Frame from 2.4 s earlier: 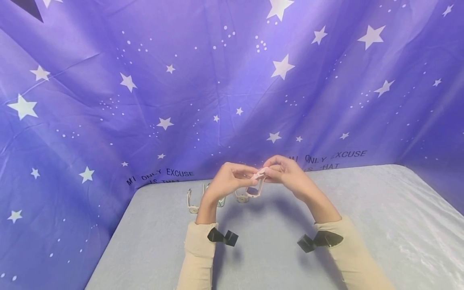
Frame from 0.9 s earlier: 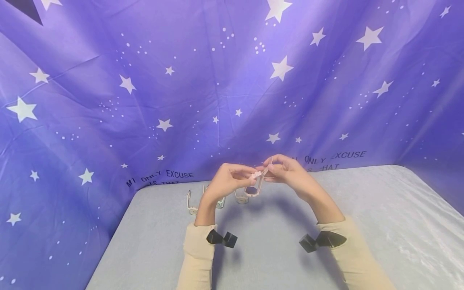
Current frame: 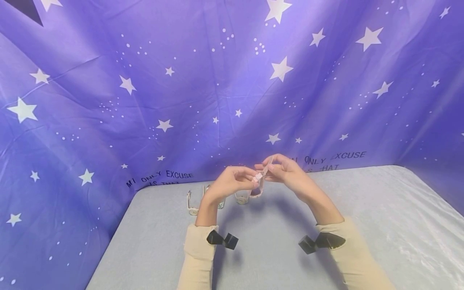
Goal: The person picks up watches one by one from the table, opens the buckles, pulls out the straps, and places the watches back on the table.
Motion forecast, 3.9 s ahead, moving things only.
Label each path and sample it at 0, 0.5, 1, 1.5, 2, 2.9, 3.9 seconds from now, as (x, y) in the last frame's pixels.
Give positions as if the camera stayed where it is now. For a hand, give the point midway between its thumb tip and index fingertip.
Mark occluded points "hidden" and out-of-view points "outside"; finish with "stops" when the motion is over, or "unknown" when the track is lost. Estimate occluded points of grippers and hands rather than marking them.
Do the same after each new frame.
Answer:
left hand: (261, 182) (262, 176) (265, 176) (265, 176) (263, 177) (265, 173) (269, 176)

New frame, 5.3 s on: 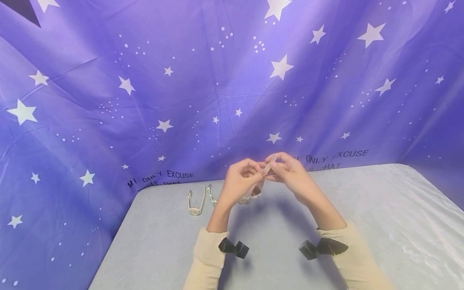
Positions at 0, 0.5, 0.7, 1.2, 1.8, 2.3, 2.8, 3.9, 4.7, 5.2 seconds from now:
right hand: (272, 165) (272, 165) (272, 165) (272, 164) (272, 164) (271, 163) (269, 163) (267, 173) stops

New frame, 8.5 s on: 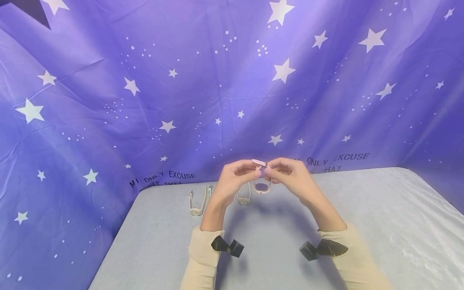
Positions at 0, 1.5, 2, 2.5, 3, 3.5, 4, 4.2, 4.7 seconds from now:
left hand: (263, 171) (261, 170) (260, 169) (257, 167) (255, 167) (254, 166) (254, 165) (256, 163) (262, 161)
right hand: (269, 171) (268, 169) (269, 168) (270, 168) (272, 167) (274, 165) (276, 162) (277, 161) (280, 156)

